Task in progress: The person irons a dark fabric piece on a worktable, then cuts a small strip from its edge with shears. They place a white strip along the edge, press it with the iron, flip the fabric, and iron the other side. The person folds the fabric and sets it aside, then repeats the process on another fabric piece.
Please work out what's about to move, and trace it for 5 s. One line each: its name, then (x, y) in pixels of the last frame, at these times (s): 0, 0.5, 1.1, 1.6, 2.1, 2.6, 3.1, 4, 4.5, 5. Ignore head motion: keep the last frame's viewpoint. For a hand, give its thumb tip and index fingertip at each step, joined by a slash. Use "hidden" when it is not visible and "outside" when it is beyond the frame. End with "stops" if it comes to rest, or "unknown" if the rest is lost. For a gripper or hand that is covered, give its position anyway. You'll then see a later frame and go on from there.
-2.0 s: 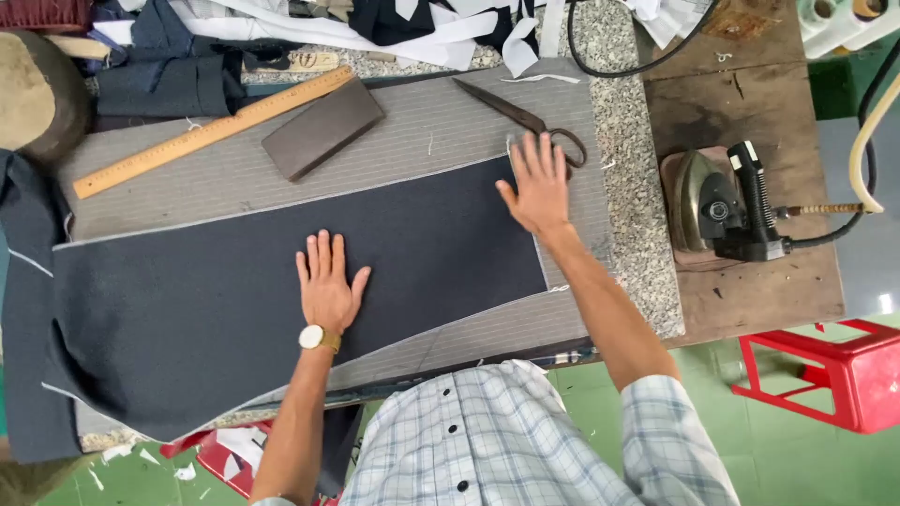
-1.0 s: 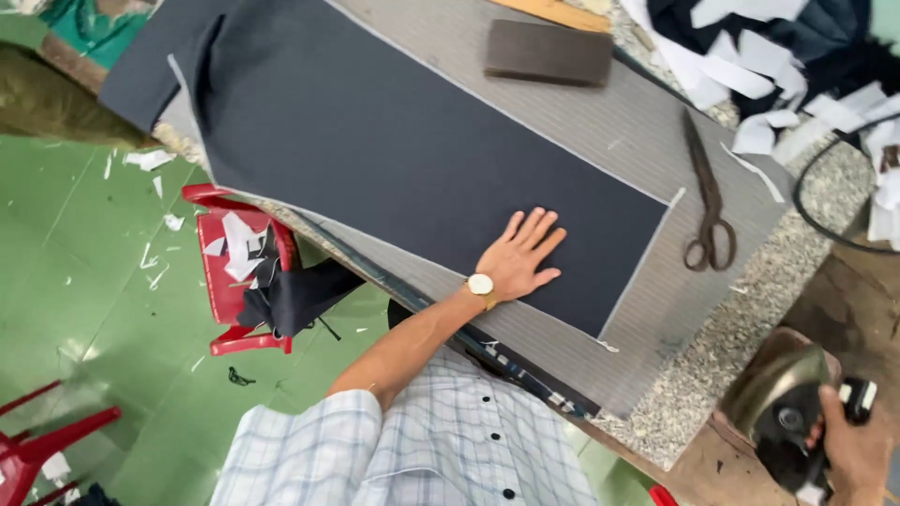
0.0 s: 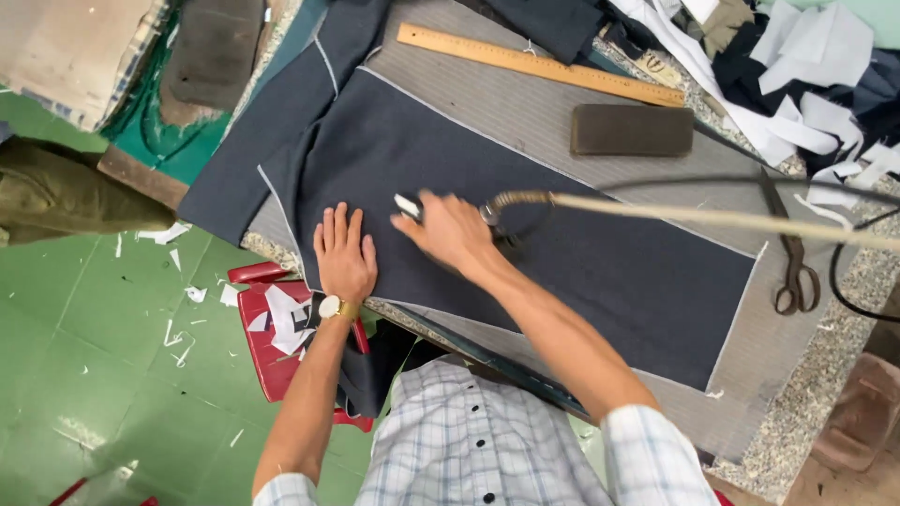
steam iron: (453, 232) (516, 213) (751, 312) (561, 282) (454, 295) (716, 354) (766, 417) (899, 428) stops
large metal shears: (789, 246) (789, 246) (789, 246) (789, 246) (789, 246) (789, 246) (789, 246) (789, 246) (802, 256) (837, 376)
left hand: (370, 237)/(360, 209) (367, 239)/(358, 211) (371, 238)/(362, 211) (365, 238)/(358, 212) (362, 248)/(352, 223) (534, 273)/(533, 249) (537, 274)/(534, 251) (538, 275)/(533, 248) (560, 265)/(561, 250) (745, 249)/(770, 248)
right hand: (399, 222)/(425, 216) (469, 168)/(490, 171) (769, 259)/(764, 290) (509, 250)/(533, 236) (413, 285)/(426, 276) (715, 318)/(720, 324) (766, 391)/(772, 401) outside (784, 311)/(791, 279) (838, 414)/(815, 396)

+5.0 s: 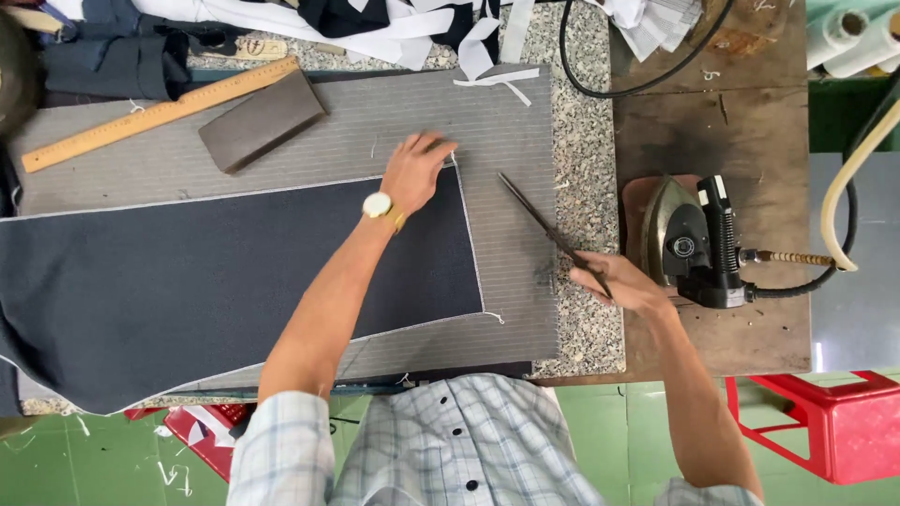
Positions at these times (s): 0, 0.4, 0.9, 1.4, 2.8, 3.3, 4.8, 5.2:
dark fabric trouser panel: (218, 281) (218, 281) (218, 281) (218, 281) (218, 281) (218, 281) (189, 487) (229, 388)
large metal shears: (557, 238) (544, 218) (534, 198) (568, 337) (463, 128) (458, 100) stops
left hand: (440, 161)/(457, 147) (451, 149)/(449, 154) (455, 139)/(452, 147) (364, 329)/(361, 332) (346, 339)/(338, 307) (344, 344)/(335, 307) outside outside
right hand: (574, 272)/(577, 259) (553, 252)/(563, 234) (545, 225)/(545, 209) (571, 386)/(567, 398) (486, 167)/(487, 136) (393, 187)/(397, 147) (294, 324)/(245, 321) (436, 318)/(401, 260)

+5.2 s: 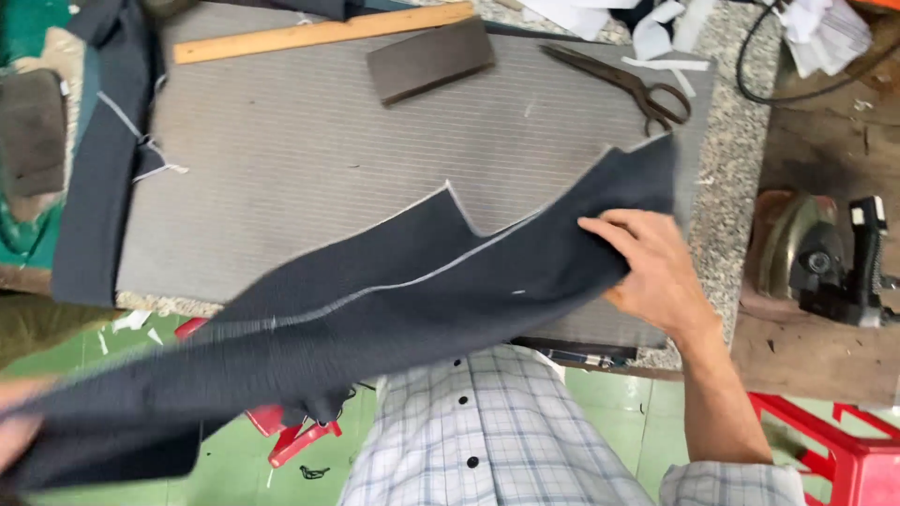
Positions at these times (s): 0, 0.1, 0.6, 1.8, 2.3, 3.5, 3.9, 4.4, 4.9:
dark fabric trouser panel: (352, 323) (350, 287) (374, 271) (341, 261) (372, 205) stops
narrow white strip: (678, 74) (678, 74) (678, 74) (678, 74) (678, 74) (667, 66) (725, 69) (729, 110) (826, 116)
tapered white strip: (678, 65) (678, 65) (678, 65) (678, 65) (678, 65) (650, 64) (709, 64) (700, 99) (699, 103)
left hand: (64, 369)/(82, 346) (155, 302)/(163, 304) (213, 268)/(212, 264) unknown
right hand: (599, 289)/(585, 224) (575, 279)/(589, 234) (541, 210)/(539, 189) (610, 253)/(614, 243) (541, 233)/(562, 209) (681, 73)/(683, 76) (732, 57)/(720, 72) (742, 100)/(732, 117) (858, 124)/(833, 140)

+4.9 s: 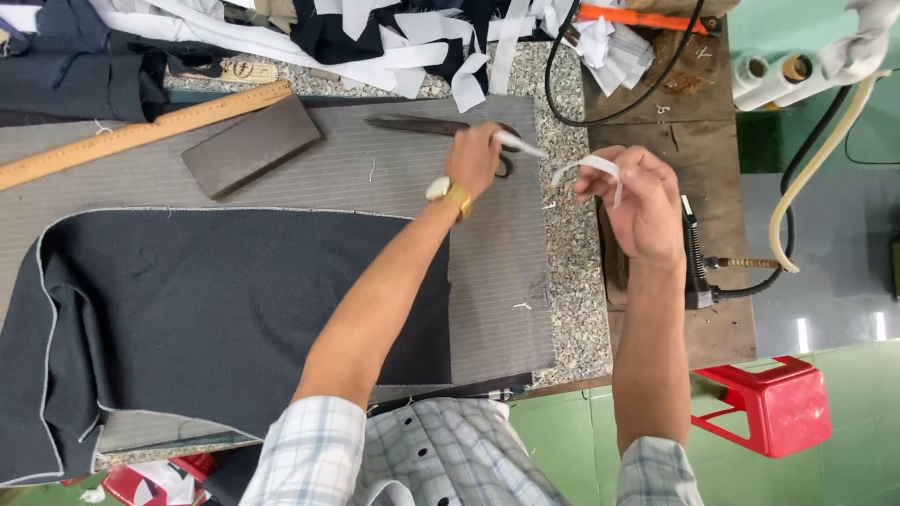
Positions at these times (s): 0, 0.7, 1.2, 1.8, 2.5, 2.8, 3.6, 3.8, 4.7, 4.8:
narrow white strip: (593, 164) (371, 240) (381, 236) (379, 222) (383, 214) (374, 217) (375, 218) (377, 220) (388, 221) (388, 222)
tapered white strip: (520, 143) (497, 115) stops
left hand: (500, 145)/(503, 126) (284, 246)/(288, 231) (356, 248)/(351, 231) (351, 229)/(356, 210) (382, 243)/(375, 218) (376, 245)/(368, 219) (375, 247)/(358, 217) (377, 245)/(359, 216) (383, 241)/(373, 215) (377, 232)/(373, 210)
right hand: (618, 169)/(606, 183) (388, 233)/(388, 240) (416, 248)/(414, 245) (412, 233)/(411, 230) (418, 215)/(414, 209) (406, 224)/(402, 216) (401, 249)/(405, 223) (403, 254)/(405, 226) stops

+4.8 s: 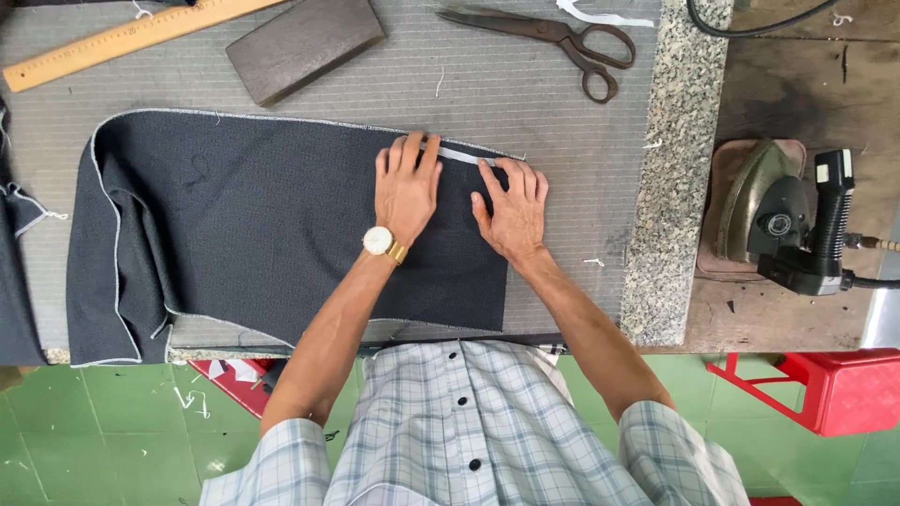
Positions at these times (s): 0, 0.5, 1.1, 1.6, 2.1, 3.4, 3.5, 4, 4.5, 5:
left hand: (440, 163)/(437, 136) (425, 159)/(422, 157) (428, 162)/(432, 153) (421, 146)/(432, 144) (443, 185)/(445, 154) (473, 198)/(453, 153) (470, 197)/(448, 151) (459, 189)/(439, 146) (451, 188)/(430, 144) (450, 190)/(431, 147)
right hand: (474, 193)/(480, 161) (475, 191)/(481, 162) (476, 190)/(481, 161) (475, 190)/(480, 161) (476, 193)/(479, 163) (492, 197)/(506, 163) stops

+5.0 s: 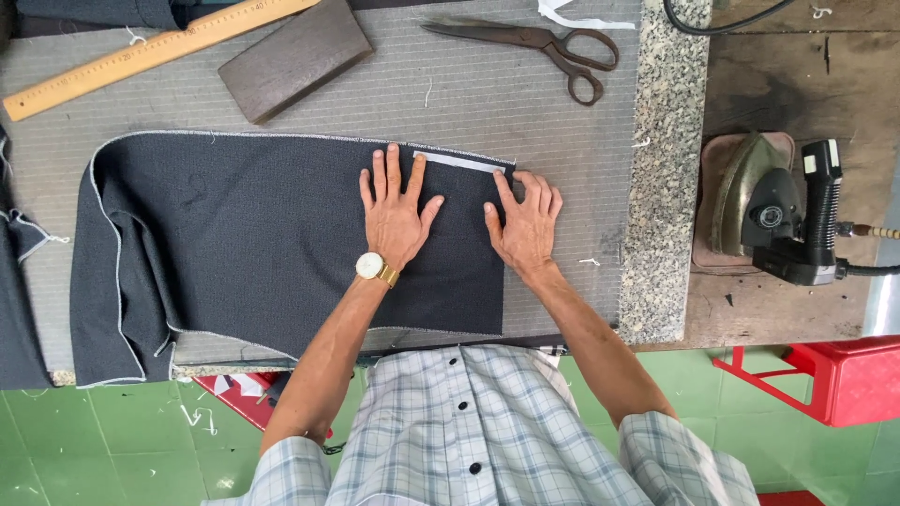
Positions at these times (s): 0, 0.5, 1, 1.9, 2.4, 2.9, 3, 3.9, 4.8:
steam iron: (773, 212) (773, 212) (773, 212) (775, 215) (776, 216) (773, 231) (769, 234) (468, 167) (547, 185)
left hand: (443, 197)/(422, 156) (443, 197)/(423, 155) (443, 197)/(422, 156) (327, 222)/(299, 193) stops
right hand: (488, 204)/(495, 173) (487, 203)/(495, 174) (488, 203)/(495, 174) (797, 203)/(850, 179) (785, 173)/(801, 177) (781, 188)/(805, 203) (774, 190)/(798, 209) (415, 182)/(427, 162) (510, 193)/(529, 179)

